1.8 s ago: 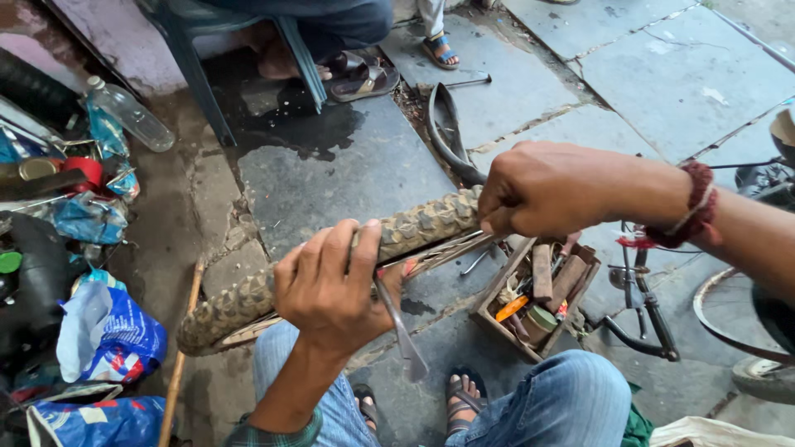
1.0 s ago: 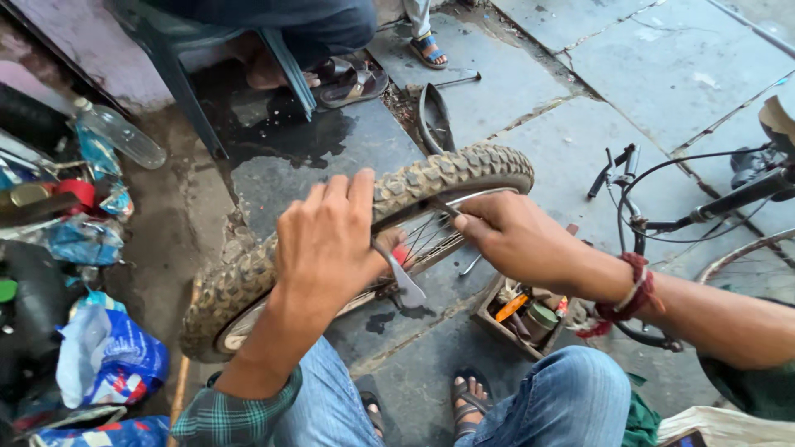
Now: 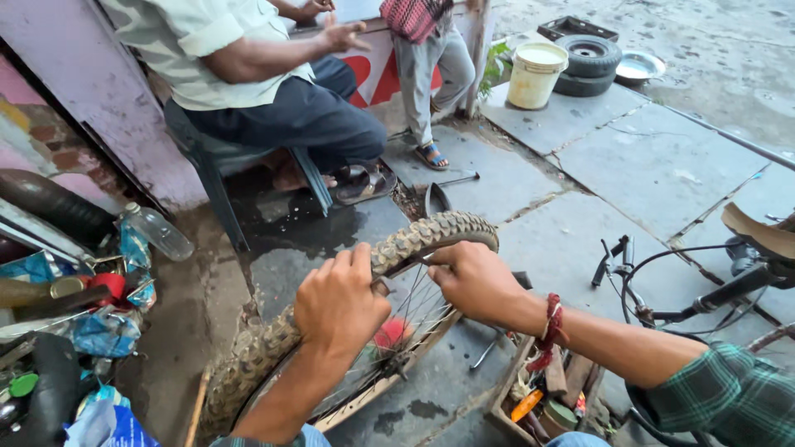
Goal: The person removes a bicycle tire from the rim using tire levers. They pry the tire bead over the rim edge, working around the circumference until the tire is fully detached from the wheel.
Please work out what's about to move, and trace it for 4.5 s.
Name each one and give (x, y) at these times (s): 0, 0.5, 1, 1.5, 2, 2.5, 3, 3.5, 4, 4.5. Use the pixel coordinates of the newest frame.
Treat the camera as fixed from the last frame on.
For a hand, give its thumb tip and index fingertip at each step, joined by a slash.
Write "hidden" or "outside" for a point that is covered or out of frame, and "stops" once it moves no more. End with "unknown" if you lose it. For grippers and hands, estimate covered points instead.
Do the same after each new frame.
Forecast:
bicycle wheel with knobby tire: (373, 325) (369, 305) (369, 299) (371, 302) (370, 298) (369, 289) (371, 287) (376, 285) (387, 301) (379, 304)
metal tire lever: (379, 286) (397, 245) (384, 240) (373, 242) (375, 240) (372, 237) (363, 234) (367, 233) (394, 244) (387, 242)
metal tire lever: (425, 262) (436, 234) (424, 229) (415, 233) (420, 227) (418, 220) (411, 218) (420, 224) (441, 244) (433, 239)
left hand: (374, 281)/(364, 257) (381, 247)/(375, 232) (384, 246)/(365, 231) (381, 251)/(358, 235) (380, 249)/(356, 234) (376, 244)/(355, 221) (372, 241)/(348, 221) (378, 241)/(352, 223) (408, 258)/(367, 241) (397, 255)/(359, 242)
right hand: (432, 268)/(430, 262) (446, 240)/(435, 236) (435, 240)/(433, 230) (420, 245)/(429, 247) (424, 236)/(440, 240) (423, 228)/(437, 229) (413, 223)/(425, 228) (429, 234)/(433, 229) (453, 254)/(452, 242) (444, 247)/(436, 236)

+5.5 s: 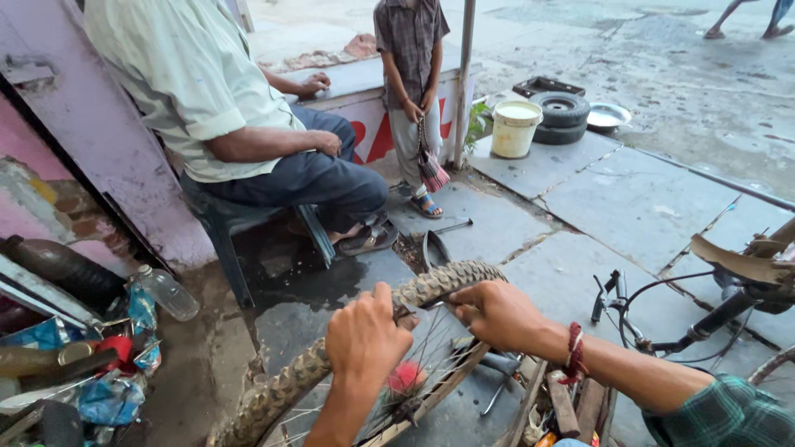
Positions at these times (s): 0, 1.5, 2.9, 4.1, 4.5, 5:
bicycle wheel with knobby tire: (397, 363) (442, 407) (396, 382) (387, 392) (388, 391) (393, 387)
metal tire lever: (405, 310) (480, 350) (423, 319) (464, 309) (473, 340) (455, 330)
metal tire lever: (447, 302) (526, 365) (455, 323) (428, 311) stops
left hand: (417, 317)/(381, 305) (492, 366)/(445, 351) (433, 323)/(384, 318) (420, 343)/(368, 311) (421, 361)/(375, 343) (434, 344)/(385, 332)
right hand: (461, 313)/(451, 299) (537, 350)/(526, 346) (459, 330)/(454, 315) (493, 303)/(497, 297) (496, 340)/(488, 332) (487, 334)/(477, 329)

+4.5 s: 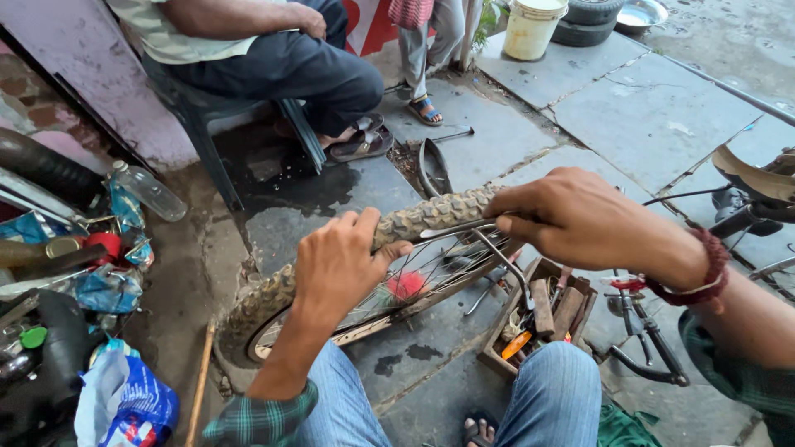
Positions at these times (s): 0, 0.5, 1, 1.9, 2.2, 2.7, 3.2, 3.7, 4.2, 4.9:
bicycle wheel with knobby tire: (379, 276) (384, 272) (396, 250) (397, 249) (393, 245) (376, 233) (382, 227) (386, 230) stops
metal tire lever: (472, 226) (453, 219) (453, 201) (450, 191) (438, 186) (420, 166) (420, 162) (427, 166) (431, 161) (415, 158)
left hand: (415, 248)/(366, 230) (429, 232)/(377, 219) (442, 213)/(414, 174) (430, 195)/(407, 167) (419, 193)/(400, 167) (403, 172)/(390, 159) (400, 164)/(390, 153) (397, 175)/(388, 161) (390, 168)/(389, 157) (379, 165)/(377, 153)
right hand: (498, 225)/(489, 219) (487, 223)/(475, 219) (486, 212)/(491, 209) (461, 203)/(458, 195) (450, 198)/(445, 190) (436, 180)/(428, 171) (433, 175)/(432, 177) (438, 180)/(444, 182) (436, 168)/(454, 169) (421, 166)/(435, 164)

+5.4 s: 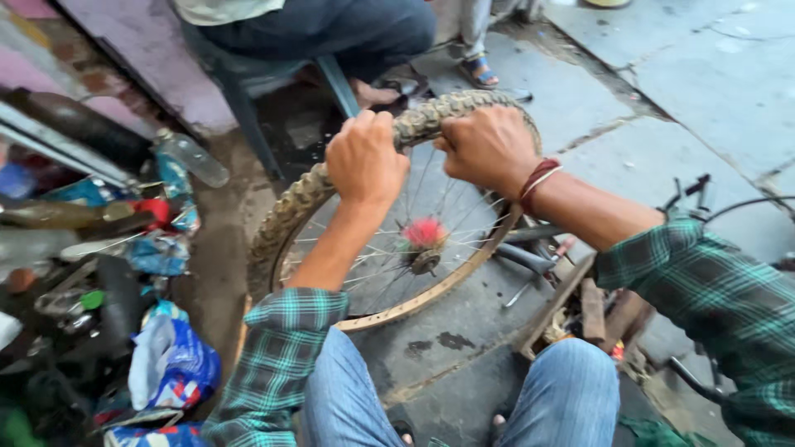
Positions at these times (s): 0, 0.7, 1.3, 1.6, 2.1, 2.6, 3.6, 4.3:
bicycle wheel with knobby tire: (400, 217) (405, 229) (402, 238) (403, 254) (393, 242) (395, 243) (396, 261) (401, 258)
metal tire lever: (440, 145) (440, 158) (446, 180) (464, 207) (460, 181) (439, 177) (412, 203) (431, 229)
left hand: (394, 148)/(388, 137) (406, 165)/(402, 155) (422, 190)/(424, 148) (446, 193)/(439, 169) (417, 158)/(417, 155) (403, 157)/(402, 154) (400, 194)/(385, 166) (438, 215)/(414, 176)
right hand: (445, 150)/(464, 151) (438, 172)/(455, 185) (458, 194)/(464, 198) (463, 219)/(468, 211) (463, 207)/(468, 203) (434, 197)/(457, 202) (424, 211)/(431, 196) (494, 276)/(472, 290)

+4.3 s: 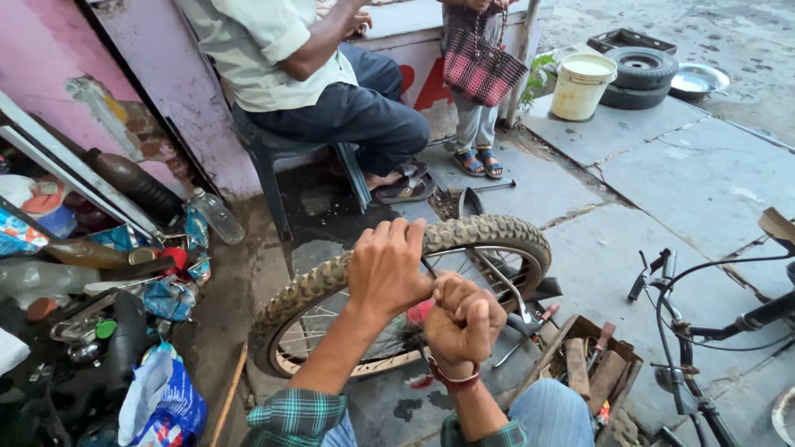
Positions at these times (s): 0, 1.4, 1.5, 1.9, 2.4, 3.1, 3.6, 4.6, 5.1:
bicycle wheel with knobby tire: (404, 298) (408, 320) (409, 315) (410, 308) (410, 281) (396, 264) (388, 257) (394, 259) (402, 276)
metal tire lever: (430, 268) (471, 309) (461, 297) (453, 280) (522, 224) (494, 181) (477, 166) (455, 181) (479, 209)
metal tire lever: (502, 281) (502, 281) (502, 281) (502, 281) hidden hidden hidden hidden (418, 223)
left hand: (435, 263)/(417, 231) (423, 325)/(406, 285) (430, 308)/(402, 276) (439, 296)/(415, 265) (438, 226)/(430, 213) (418, 207)/(414, 196) (400, 201)/(394, 191) (391, 205)/(385, 196) (416, 211)/(412, 193)
right hand: (480, 305)/(462, 321) (513, 313)/(522, 313) (502, 310)/(504, 307) (499, 289)/(499, 287) (474, 235)/(486, 244) (467, 213)/(473, 210) (441, 203)/(451, 204) (421, 210)/(433, 218) (428, 229)/(432, 230)

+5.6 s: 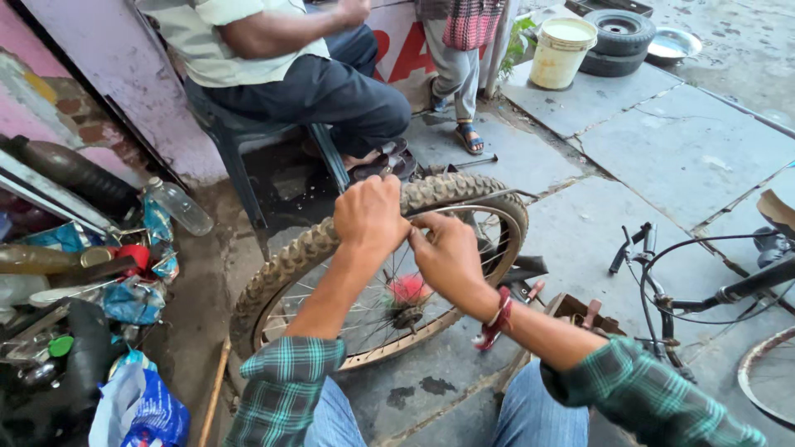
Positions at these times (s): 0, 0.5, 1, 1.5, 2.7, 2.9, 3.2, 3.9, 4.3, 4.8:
bicycle wheel with knobby tire: (388, 273) (388, 271) (394, 279) (388, 293) (393, 258) (396, 260) (399, 265) (394, 261) (391, 261) (387, 260)
metal tire lever: (478, 200) (478, 200) (478, 208) (465, 242) (461, 201) (463, 202) (455, 210) (450, 209) (447, 191) (434, 182)
metal tire lever: (412, 225) (417, 228) (408, 262) (406, 317) (433, 285) (436, 287) (431, 280) (422, 273) (421, 261) (411, 257)
left hand: (403, 213)/(390, 193) (395, 204)/(389, 194) (384, 241)/(368, 209) (425, 266)/(399, 230) (426, 215)/(424, 195) (430, 216)/(428, 197) (428, 216)/(417, 195) (412, 204)/(405, 189) (401, 198)/(396, 187) (385, 192)/(382, 184)
right hand: (414, 227)/(412, 221) (416, 230)/(411, 226) (498, 203)/(511, 181) (494, 237)/(513, 236) (480, 215)/(483, 222) (476, 213)/(478, 221) (457, 227)/(457, 227) (450, 220)/(454, 224) (455, 201)/(452, 197) (439, 193)/(445, 186)

